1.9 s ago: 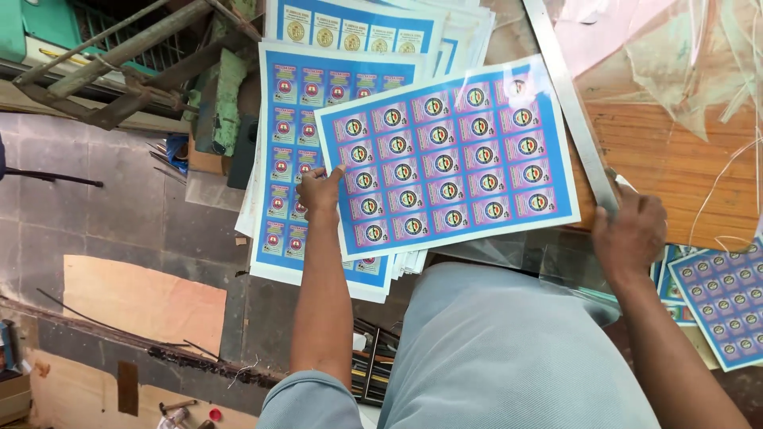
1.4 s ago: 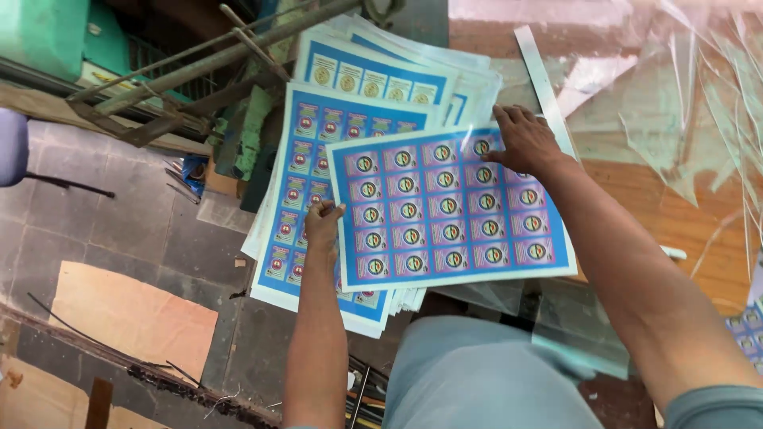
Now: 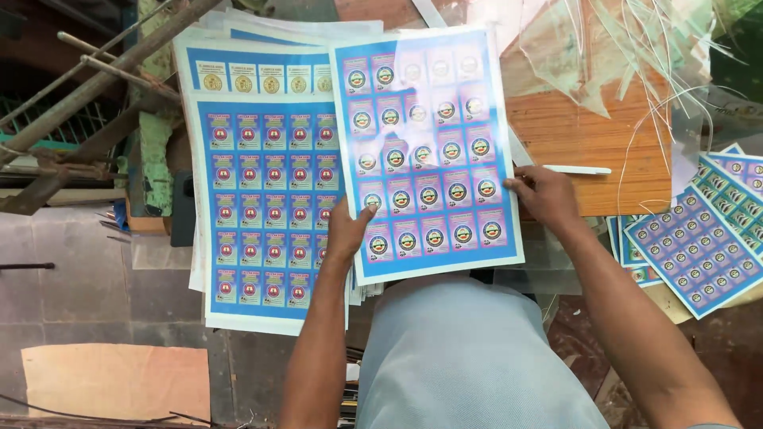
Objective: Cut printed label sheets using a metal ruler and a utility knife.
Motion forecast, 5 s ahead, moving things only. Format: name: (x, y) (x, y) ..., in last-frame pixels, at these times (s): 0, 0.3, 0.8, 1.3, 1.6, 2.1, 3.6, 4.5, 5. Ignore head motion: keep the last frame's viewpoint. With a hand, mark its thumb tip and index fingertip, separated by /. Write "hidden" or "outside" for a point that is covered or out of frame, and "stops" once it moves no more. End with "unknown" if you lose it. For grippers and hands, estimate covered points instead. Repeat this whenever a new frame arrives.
purple and blue label sheet with round logos: (424, 155) (393, 156) (406, 171) (421, 177) (424, 175) (409, 175) (401, 170) (398, 172) (400, 179)
long metal ruler: (505, 131) (488, 104) (491, 94) (530, 98) (506, 120) (482, 111) (472, 119) (470, 125) (470, 131)
left hand: (376, 209)/(370, 196) (349, 214)/(348, 202) (364, 228)/(362, 218) (381, 233)/(378, 221) (378, 231)/(349, 214) (481, 147)/(467, 77) (475, 157)/(454, 77) (473, 157)/(453, 77) (466, 149)/(448, 74)
right hand: (510, 184)/(518, 175) (544, 212)/(564, 205) (555, 196)/(563, 196) (551, 201)/(550, 195) (514, 216)/(536, 196) (494, 234)/(510, 207) (491, 238)/(502, 214) (489, 237)/(498, 216) (490, 245)/(498, 223)

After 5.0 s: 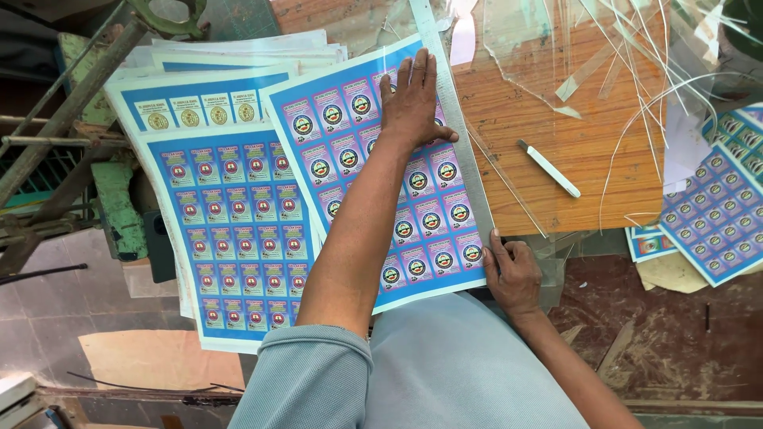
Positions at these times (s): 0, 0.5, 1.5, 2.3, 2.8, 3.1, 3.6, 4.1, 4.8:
purple and blue label sheet with round logos: (383, 184) (379, 184) (378, 184) (379, 180) (379, 186) (382, 179) (391, 191) (328, 202) (227, 258)
long metal ruler: (458, 125) (448, 131) (421, 100) (424, 101) (443, 120) (458, 136) (388, 151) stops
white utility knife: (550, 169) (550, 169) (439, 25) (415, 20) (452, 112) (471, 152) (553, 160) (551, 177) (551, 177)
clear laminate offcut strip: hidden hidden hidden hidden hidden hidden hidden (472, 114) (447, 87)
left hand: (456, 145)/(430, 54) (450, 149)/(422, 51) (448, 145)/(419, 47) (446, 140)/(417, 42) (447, 143)/(419, 44) (451, 145)/(423, 40) (371, 195)/(309, 189) (282, 223)/(270, 219) (197, 318)/(196, 309)
right hand: (483, 252)/(492, 229) (524, 215)/(538, 194) (453, 40)/(452, 28) (429, 53)/(425, 24) (460, 145)/(456, 112) (475, 180)/(472, 146) (526, 166)/(541, 138) (484, 169)/(498, 168) (470, 136)/(489, 121)

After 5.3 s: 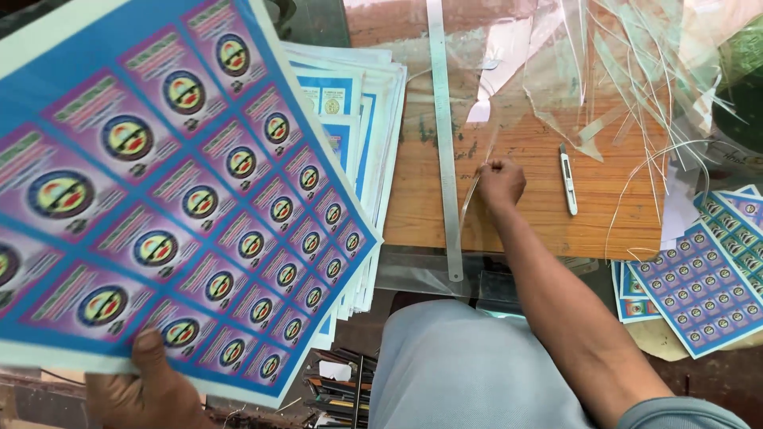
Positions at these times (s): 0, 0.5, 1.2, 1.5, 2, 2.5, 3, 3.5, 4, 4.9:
purple and blue label sheet with round logos: (191, 209) (193, 206) (328, 169) (373, 173) (542, 206) (499, 178) (554, 164) (612, 170) (621, 210) outside
left hand: (144, 324)/(132, 313) (131, 336)/(100, 336) (207, 270)/(186, 237) (234, 245)/(224, 222) (297, 207)/(304, 187) (502, 263)/(503, 190) (489, 220)/(505, 198) (507, 213)/(526, 198) (640, 194)/(606, 163) (83, 102)/(103, 130)
right hand: (482, 164)/(485, 165) outside (632, 334)/(638, 328) (616, 219)/(580, 188) (610, 264)/(602, 273) (563, 252)/(540, 244) (569, 280)/(555, 273) (555, 308)/(534, 288) (587, 267)/(566, 279) (655, 393)/(680, 418)

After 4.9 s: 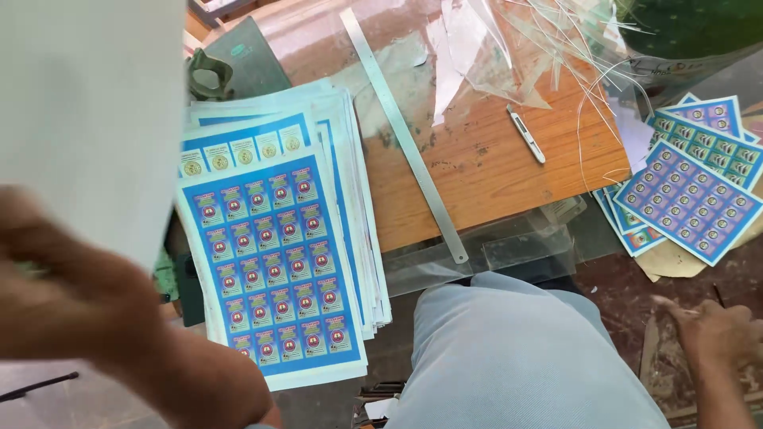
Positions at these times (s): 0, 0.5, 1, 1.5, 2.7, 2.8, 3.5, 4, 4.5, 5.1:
purple and blue label sheet with round logos: (83, 119) (275, 238) (283, 232) (279, 234) (324, 231) (325, 231) (322, 235) (321, 235) (318, 234) (305, 231)
long metal ruler: (403, 136) (403, 136) (403, 136) (347, 159) (383, 142) (382, 137) (399, 130) (390, 129) (386, 132) (377, 147)
white utility knife: (526, 135) (526, 135) (526, 135) (526, 135) (526, 135) (526, 135) (526, 135) (526, 135) (526, 135) (422, 99)
left hand: (42, 211)/(67, 230) (333, 271)/(335, 250) (349, 267)/(348, 248) (346, 260)/(343, 244) (394, 185)/(377, 159) (399, 183)/(373, 152) (408, 191)/(365, 143) (408, 192)/(365, 143) (410, 199)/(363, 142) (406, 202)/(363, 142)
right hand: (666, 305)/(699, 319) (615, 234)/(638, 243) (486, 220)/(512, 220) (416, 241)/(414, 215) (452, 256)/(460, 233) (451, 258)/(457, 235) (448, 248)/(447, 224) (446, 250)/(446, 225) (444, 249)/(443, 226) (474, 177)/(487, 162)

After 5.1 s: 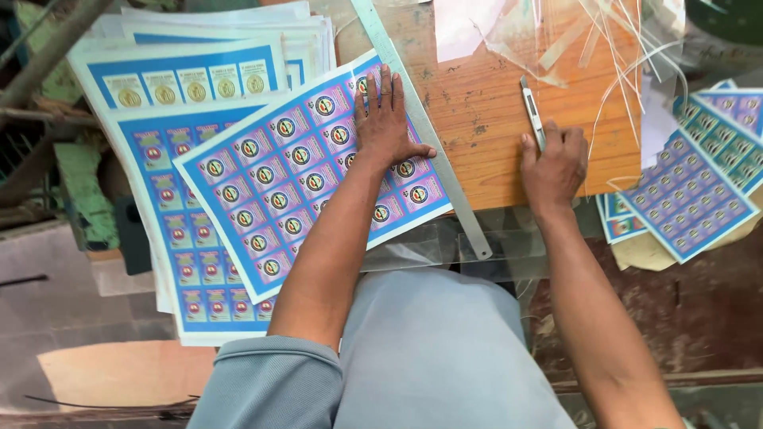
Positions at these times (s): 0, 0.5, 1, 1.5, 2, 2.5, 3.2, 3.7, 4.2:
purple and blue label sheet with round logos: (315, 180) (308, 183) (311, 188) (308, 189) (312, 193) stops
long metal ruler: (420, 119) (411, 118) (411, 123) (408, 124) (416, 133) (422, 134) (427, 145) (427, 140) (420, 135)
white utility knife: (533, 117) (486, 100) (390, 54) (381, 50) (390, 66) (415, 110) (465, 191) (479, 213) (510, 170)
left hand: (435, 158)/(393, 73) (428, 156)/(383, 71) (425, 154)/(379, 74) (422, 154)/(377, 76) (425, 157)/(380, 80) (428, 153)/(382, 79) (430, 156)/(380, 78) (431, 158)/(380, 80) (411, 169)/(368, 117)
right hand: (524, 140)/(546, 124) (482, 113)/(488, 92) (398, 75)/(389, 42) (385, 72)/(379, 44) (396, 88)/(388, 64) (426, 133)/(415, 108) (475, 212)/(464, 186) (493, 238)/(480, 213) (504, 193)/(515, 163)

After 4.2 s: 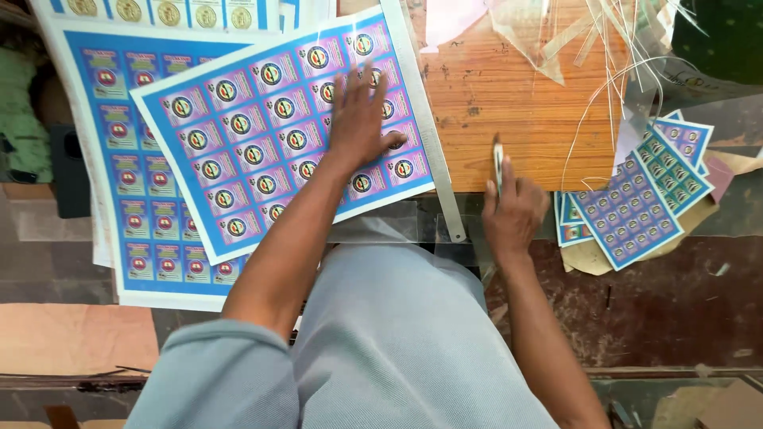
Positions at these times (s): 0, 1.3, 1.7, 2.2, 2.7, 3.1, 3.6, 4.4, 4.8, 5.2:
purple and blue label sheet with round logos: (294, 138) (77, 141) (89, 117) (223, 97) (279, 106) (259, 110) (255, 110) (379, 140) (379, 158) (369, 157)
long metal ruler: (421, 107) (481, 48) (492, 76) (492, 76) (492, 76) (474, 49) (477, 60) (487, 82) (454, 74) (437, 86)
white utility knife: (498, 164) (522, 160) stops
thin laminate offcut strip: hidden (443, 70) (526, 88) hidden hidden hidden hidden hidden hidden hidden
left hand: (402, 139)/(376, 71) outside outside outside (66, 90)/(59, 88) (84, 79)/(82, 66) (36, 61)/(68, 74) (324, 16)/(316, 12) (344, 41)/(339, 7) (434, 110)/(414, 25)
right hand: (486, 184)/(506, 158) (460, 148)/(468, 149) (536, 87)/(534, 99) (589, 368)/(597, 378) (544, 248)/(552, 252) (469, 185)/(489, 172) (502, 183)/(515, 183) (486, 214)/(510, 201) (464, 215)/(483, 194) (461, 213)/(473, 192)

